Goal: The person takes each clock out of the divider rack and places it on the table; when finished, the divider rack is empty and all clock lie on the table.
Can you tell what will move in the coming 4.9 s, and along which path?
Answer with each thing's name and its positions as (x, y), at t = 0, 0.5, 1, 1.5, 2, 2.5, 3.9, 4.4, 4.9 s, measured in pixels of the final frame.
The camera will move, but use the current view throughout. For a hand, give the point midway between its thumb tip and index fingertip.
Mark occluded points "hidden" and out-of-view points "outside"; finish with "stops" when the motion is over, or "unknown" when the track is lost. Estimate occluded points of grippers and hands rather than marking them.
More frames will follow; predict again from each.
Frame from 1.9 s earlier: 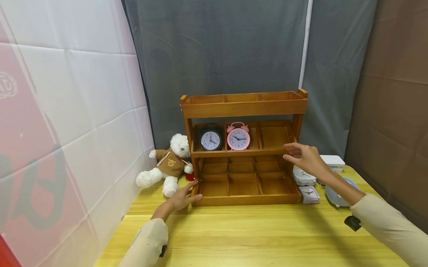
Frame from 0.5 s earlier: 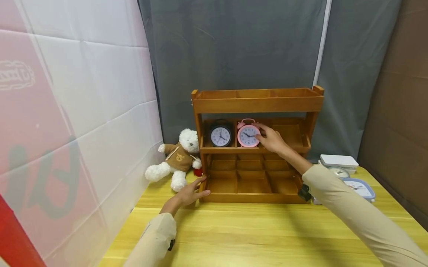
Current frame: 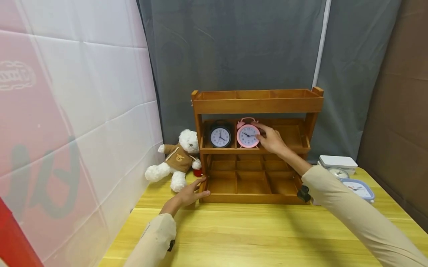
pink twin-bell alarm clock: (248, 136) (255, 136) (271, 144) (298, 156) (322, 175) (351, 205) hidden hidden (365, 228)
right hand: (244, 129) (252, 129) (267, 138) (292, 150) (314, 167) (339, 196) unknown

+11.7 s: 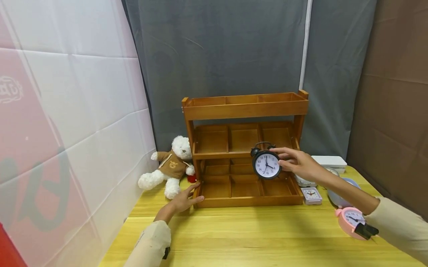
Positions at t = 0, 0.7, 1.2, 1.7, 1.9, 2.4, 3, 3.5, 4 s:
black twin-bell alarm clock: (267, 165) (296, 188) (306, 210) (310, 217) (312, 219) (311, 221) (311, 220) (320, 219) hidden
right hand: (265, 156) (292, 179) (299, 200) (305, 208) (306, 211) (307, 209) (296, 215) (305, 214) unknown

